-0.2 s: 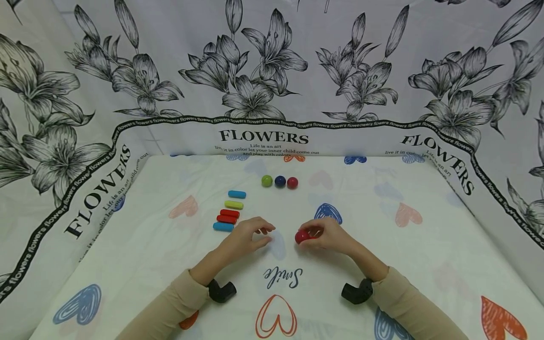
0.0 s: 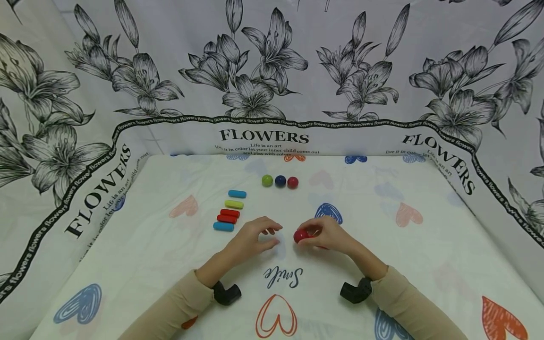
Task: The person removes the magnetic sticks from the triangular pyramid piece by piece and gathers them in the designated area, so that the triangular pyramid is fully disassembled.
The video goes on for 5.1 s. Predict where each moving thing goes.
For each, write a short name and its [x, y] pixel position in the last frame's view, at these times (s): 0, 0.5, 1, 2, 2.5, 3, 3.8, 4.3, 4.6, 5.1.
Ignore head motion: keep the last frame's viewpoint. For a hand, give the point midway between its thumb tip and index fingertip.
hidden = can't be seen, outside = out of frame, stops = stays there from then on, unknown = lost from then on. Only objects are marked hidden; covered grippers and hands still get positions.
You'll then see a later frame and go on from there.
red magnetic ball: [300, 236] [298, 238] [293, 240] [280, 230] [281, 231] [268, 215] [269, 195] [260, 184] [257, 181] [254, 179]
red magnetic stick: [314, 237] [315, 245] [312, 247] [300, 231] [301, 231] [310, 226] [303, 232] stops
left hand: [275, 237] [288, 241] [291, 243] [279, 233] [278, 233] [263, 216] [264, 194] [255, 185] [252, 181] [248, 177]
right hand: [293, 239] [290, 241] [286, 241] [290, 236] [291, 234] [300, 230] [294, 236] [291, 239] stops

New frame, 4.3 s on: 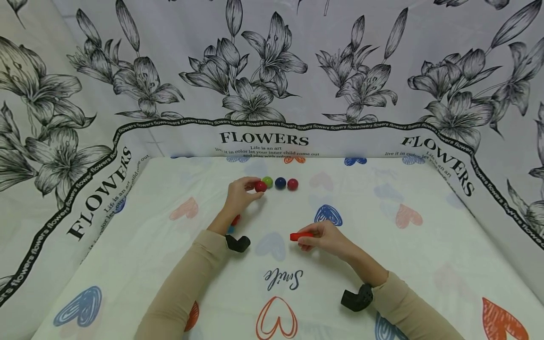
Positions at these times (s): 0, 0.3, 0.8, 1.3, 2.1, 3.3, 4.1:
red magnetic stick: [302, 236] [302, 236] [301, 236] [300, 238] [295, 236] [245, 238] [221, 237]
left hand: [255, 187] [252, 183] [248, 179] [248, 180] [244, 179] [220, 186] [189, 183]
right hand: [291, 241] [291, 241] [291, 241] [290, 242] [284, 240] [238, 241] [212, 241]

